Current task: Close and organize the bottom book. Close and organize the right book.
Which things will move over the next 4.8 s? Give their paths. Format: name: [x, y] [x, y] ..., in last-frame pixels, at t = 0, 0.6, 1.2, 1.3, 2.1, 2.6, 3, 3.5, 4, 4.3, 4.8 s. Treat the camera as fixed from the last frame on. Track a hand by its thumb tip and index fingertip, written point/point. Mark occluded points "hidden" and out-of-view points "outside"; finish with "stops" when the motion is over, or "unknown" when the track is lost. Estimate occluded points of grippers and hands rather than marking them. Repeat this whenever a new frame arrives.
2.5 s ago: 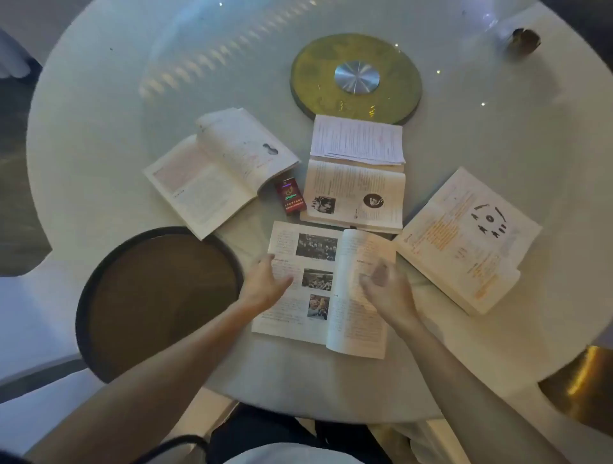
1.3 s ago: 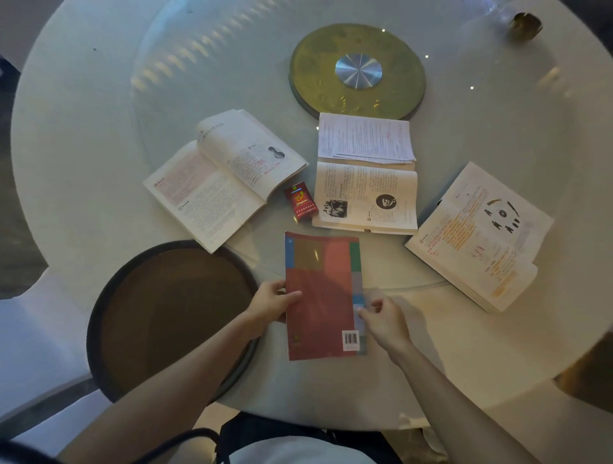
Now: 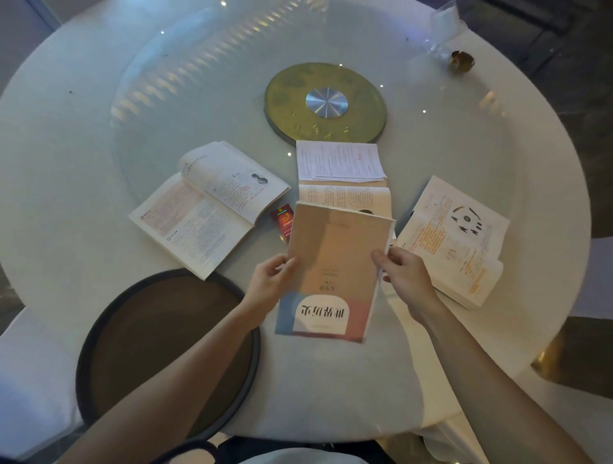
tan World History book with red and blue header: [334, 273] [310, 323] [338, 305] [336, 306] [348, 300] stops
Chinese History book with horse chariot cover: [452, 241] [452, 241] [452, 241] [452, 241] [455, 239] [453, 242] [466, 243] [447, 239] [449, 257] [446, 268] [363, 292]
left hand: [298, 261]/[305, 267] [341, 289]/[336, 284] [299, 312]/[285, 312] [302, 320]/[293, 319] [416, 248]/[400, 239] [417, 231]/[410, 234] [435, 210]/[422, 213] [449, 257]/[444, 263] [436, 261]/[428, 262] [425, 263]/[420, 259] [334, 290]/[333, 285]
right hand: [376, 254]/[370, 261] [350, 304]/[338, 280] [361, 329]/[356, 316] [357, 330]/[353, 320] [477, 283]/[488, 290] [491, 287]/[485, 282] [521, 265]/[513, 260] [493, 242]/[496, 225] [489, 271]/[492, 274] [480, 281]/[474, 279] [392, 296]/[389, 297]

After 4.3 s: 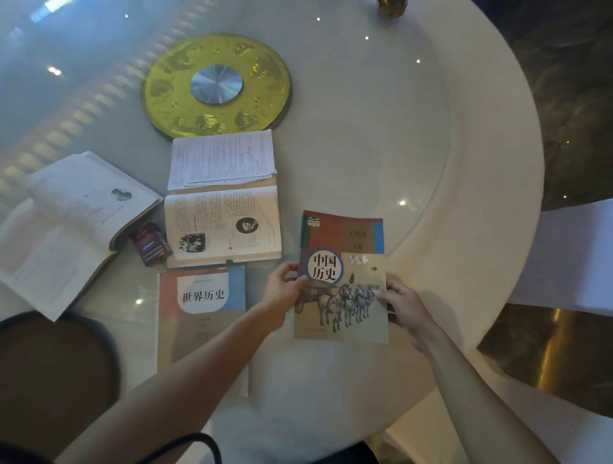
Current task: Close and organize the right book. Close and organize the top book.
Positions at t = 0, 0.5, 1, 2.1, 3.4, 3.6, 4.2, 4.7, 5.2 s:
Chinese History book with horse chariot cover: [342, 277] [232, 320] [206, 332] [212, 341] stops
World History book with warship cover: [223, 198] [223, 198] [223, 198] [221, 198] [218, 203] [222, 194] [232, 198] [230, 196] [244, 197]
left hand: [307, 278]/[304, 272] [190, 324]/[189, 318] [152, 342]/[156, 331] [181, 212]/[175, 207] [157, 202]/[173, 211] [172, 206]/[183, 206] [224, 224]/[227, 234] [220, 221]/[218, 226] [223, 203]/[221, 198]
right hand: [375, 293]/[369, 290] [261, 324]/[258, 325] [237, 333]/[238, 330] [262, 220]/[284, 217] [286, 205]/[271, 201] [275, 197]/[267, 194] [260, 178]/[261, 159] [270, 173]/[277, 166] [291, 217]/[295, 225]

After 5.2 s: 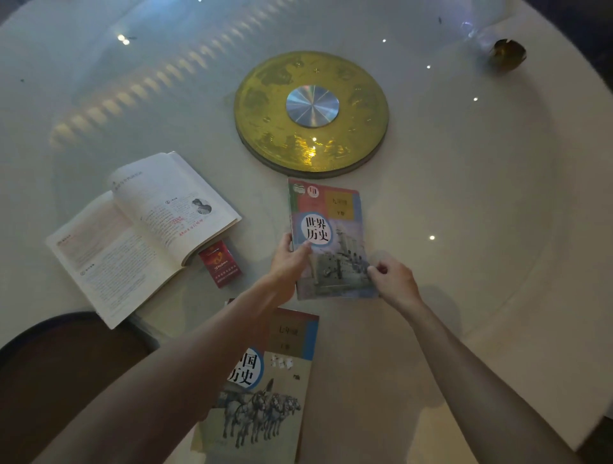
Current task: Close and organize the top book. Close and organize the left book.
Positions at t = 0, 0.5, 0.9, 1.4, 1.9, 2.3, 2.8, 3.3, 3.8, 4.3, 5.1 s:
World History book with warship cover: [330, 240] [304, 279] [254, 374] [248, 397] [248, 397] [263, 364] [285, 302] [284, 302] [262, 310] stops
Chinese History book with yellow relief cover: [145, 235] [145, 235] [145, 235] [145, 235] [145, 235] [145, 235] [145, 235] [145, 235] [145, 235] [144, 237] [86, 263]
left hand: [310, 244]/[307, 236] [270, 278]/[274, 264] [226, 369]/[227, 352] [213, 400]/[211, 385] [205, 391]/[207, 411] [226, 355]/[228, 368] [246, 304]/[248, 317] [244, 304]/[250, 305] [123, 271]/[108, 267] [90, 280]/[90, 282] [44, 262]/[75, 268]
right hand: [373, 269]/[378, 281] [343, 302]/[339, 293] [300, 381]/[300, 382] [299, 411]/[301, 407] [302, 403]/[299, 420] [318, 366]/[315, 388] [332, 309]/[329, 326] [330, 314]/[327, 327] [213, 230]/[236, 215] [189, 218]/[223, 205] [89, 287]/[98, 280]

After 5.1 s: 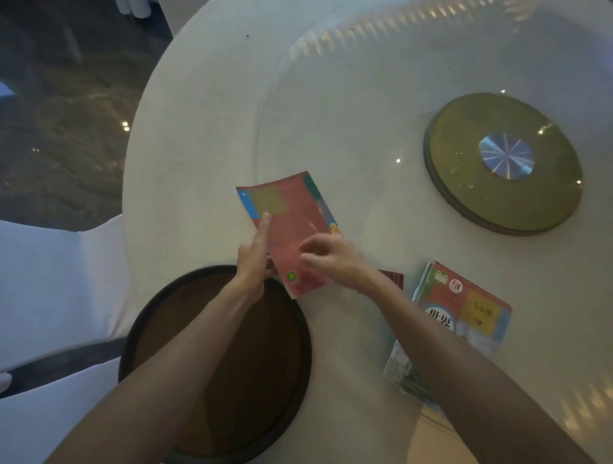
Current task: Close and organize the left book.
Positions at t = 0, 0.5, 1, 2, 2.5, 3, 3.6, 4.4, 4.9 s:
Chinese History book with yellow relief cover: [290, 232] [299, 229] [361, 254] [466, 365] [513, 351] [490, 347] [456, 344] stops
left hand: [271, 221]/[281, 233] [299, 227]/[294, 226] [343, 223]/[315, 228] [511, 347]/[498, 339] [480, 305]/[461, 241] [447, 327]/[445, 311] [420, 324]/[419, 315] [415, 323]/[414, 319] [409, 339]/[414, 340]
right hand: [300, 259]/[299, 252] [359, 297]/[342, 263] [433, 260]/[424, 253] [540, 374]/[540, 333] [557, 371]/[556, 353] [523, 383]/[518, 370] [490, 381]/[490, 385] [501, 373]/[500, 390] [497, 379]/[484, 382]

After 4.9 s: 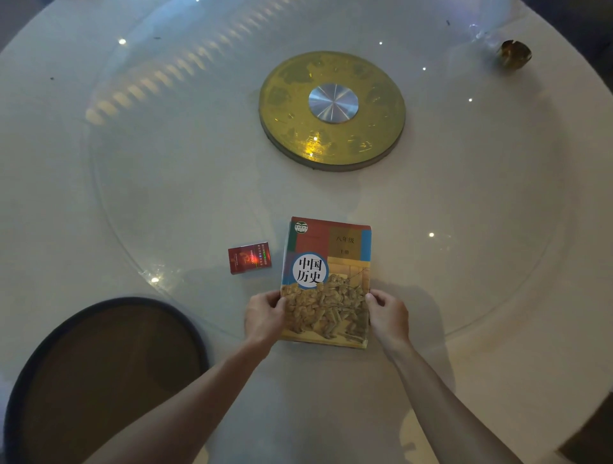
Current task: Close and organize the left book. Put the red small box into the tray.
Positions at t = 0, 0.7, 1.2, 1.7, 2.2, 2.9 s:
small red box: [249, 257] [251, 257] [235, 266] [176, 298] [145, 345] [154, 343]
left hand: [284, 296]/[292, 295] [238, 258]/[223, 254] [220, 287]/[215, 264] [147, 308]/[145, 306] [121, 354]/[111, 341] [134, 339]/[139, 326]
right hand: [370, 295]/[364, 304] [289, 247]/[285, 232] [252, 276]/[245, 258] [189, 299]/[188, 299] [156, 352]/[160, 352] [154, 360]/[152, 367]

